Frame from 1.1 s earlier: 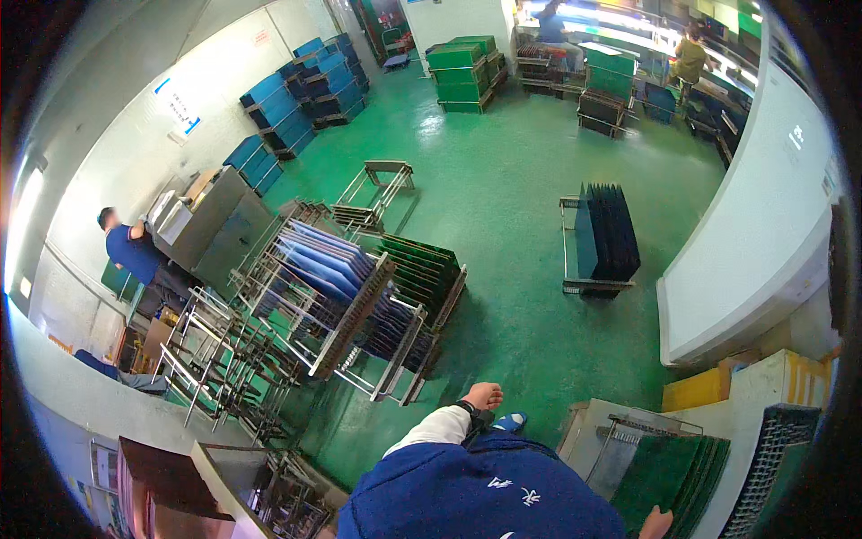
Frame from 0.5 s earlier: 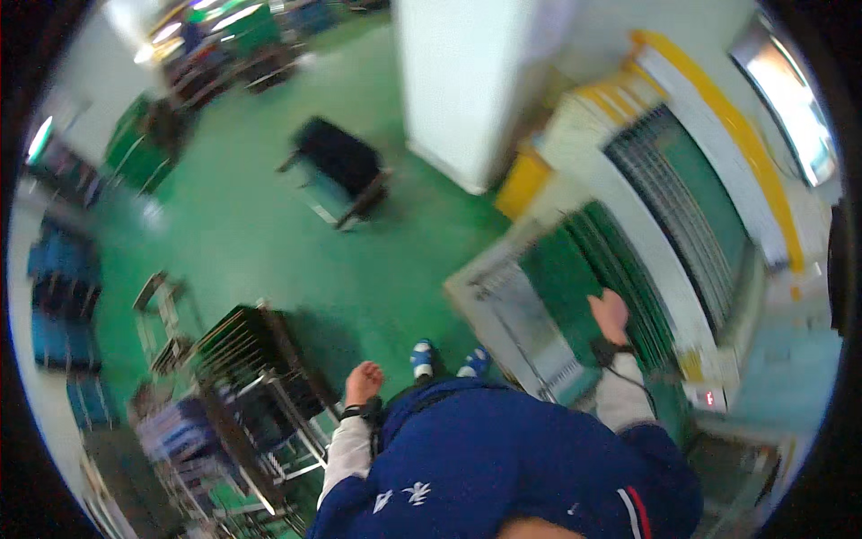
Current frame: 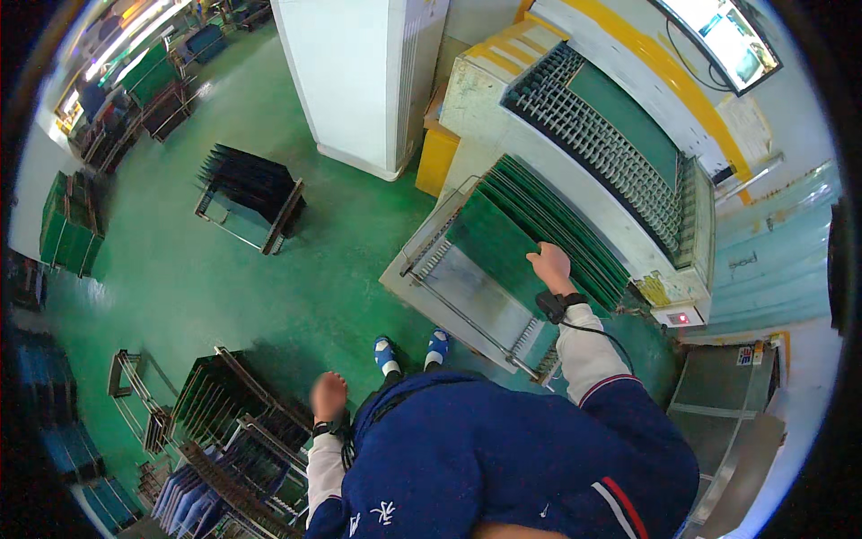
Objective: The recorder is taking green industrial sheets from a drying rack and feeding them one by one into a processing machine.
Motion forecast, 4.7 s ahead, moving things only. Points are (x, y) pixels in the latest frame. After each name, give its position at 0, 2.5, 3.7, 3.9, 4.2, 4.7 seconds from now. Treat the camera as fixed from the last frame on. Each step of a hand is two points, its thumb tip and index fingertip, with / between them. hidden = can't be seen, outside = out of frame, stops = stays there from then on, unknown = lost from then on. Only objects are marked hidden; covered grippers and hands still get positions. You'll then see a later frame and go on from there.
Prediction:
green industrial sheet: (504, 251) (670, 173) (671, 161) (678, 149) stops
left hand: (326, 373)/(330, 375) (330, 349)/(332, 352) stops
right hand: (531, 256)/(539, 251) (613, 214)/(605, 215) (613, 201)/(601, 204) (593, 208)/(581, 214) (553, 243)/(553, 242) (539, 253)/(545, 246)

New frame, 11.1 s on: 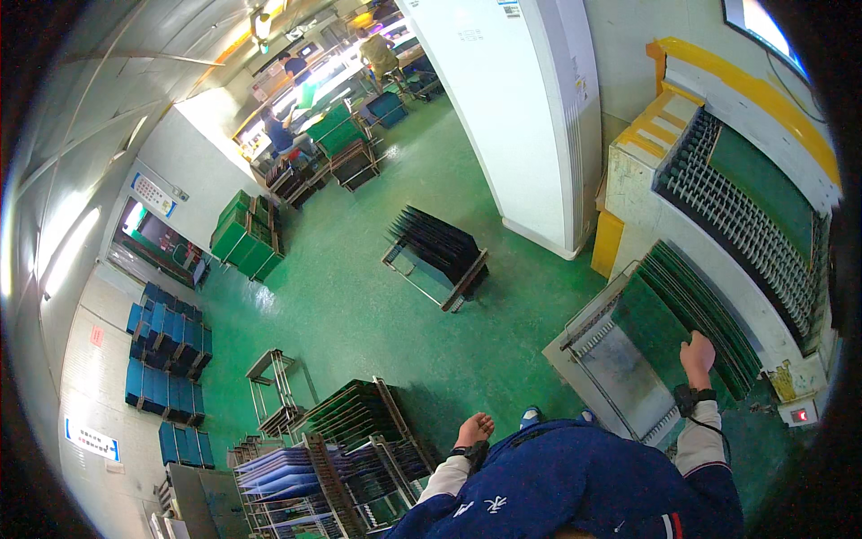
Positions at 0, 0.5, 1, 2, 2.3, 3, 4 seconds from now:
green industrial sheet: (656, 331) (651, 330) (655, 332) (656, 330) (654, 331) (684, 322) (768, 273)
right hand: (686, 343)/(695, 337) (685, 342)/(693, 336) (685, 343)/(694, 337) (687, 343)/(697, 332) (684, 345)/(693, 333) (739, 331)/(749, 315) (765, 318)/(762, 317)

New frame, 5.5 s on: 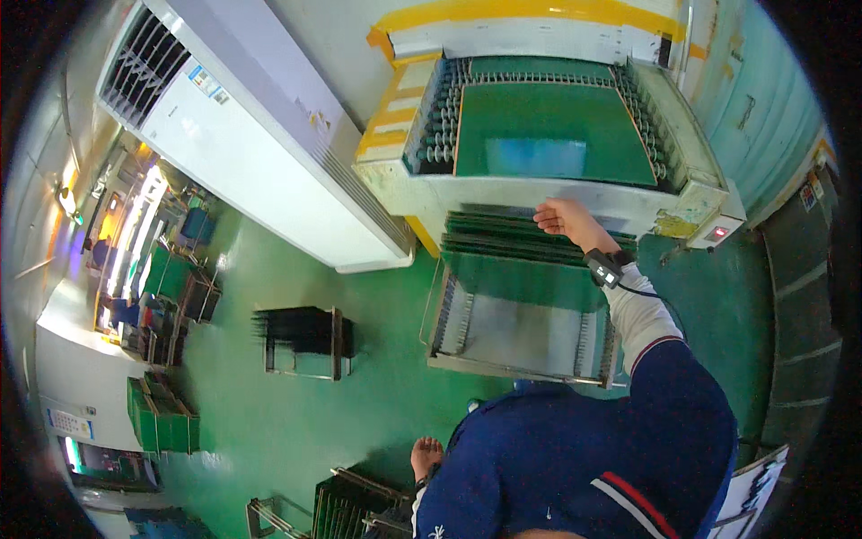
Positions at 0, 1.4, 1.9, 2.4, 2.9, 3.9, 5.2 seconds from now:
green industrial sheet: (520, 282) (499, 284) stops
right hand: (550, 200)/(543, 210) (547, 268)/(553, 262) stops

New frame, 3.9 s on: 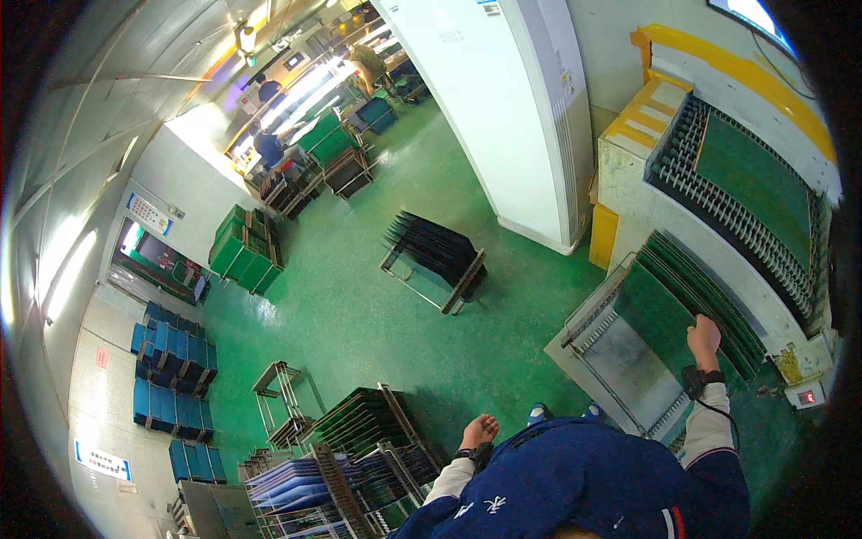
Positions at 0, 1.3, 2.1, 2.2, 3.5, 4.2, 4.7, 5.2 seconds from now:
green industrial sheet: (660, 319) (659, 319) (660, 320) (658, 319) (659, 319) (666, 316) (715, 273) (738, 247)
right hand: (692, 330)/(699, 326) (692, 330)/(699, 325) (692, 331)/(700, 320) (692, 331)/(700, 320) (693, 331)/(700, 321) (701, 325)/(709, 313) (763, 324)/(767, 305) (745, 322)/(751, 310)

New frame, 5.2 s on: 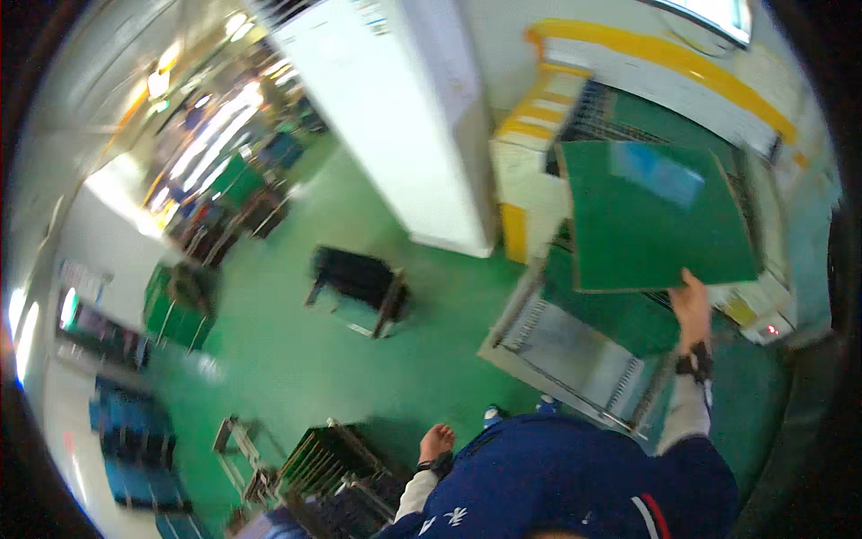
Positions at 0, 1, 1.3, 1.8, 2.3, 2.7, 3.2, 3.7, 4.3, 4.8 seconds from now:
green industrial sheet: (653, 216) (681, 195) (683, 191) (674, 173) stops
right hand: (677, 284)/(681, 271) (664, 240)/(655, 246) (666, 235)/(658, 240) (670, 233)/(659, 237) (634, 273)/(633, 278) (624, 293)/(627, 288) (620, 299)/(627, 291) stops

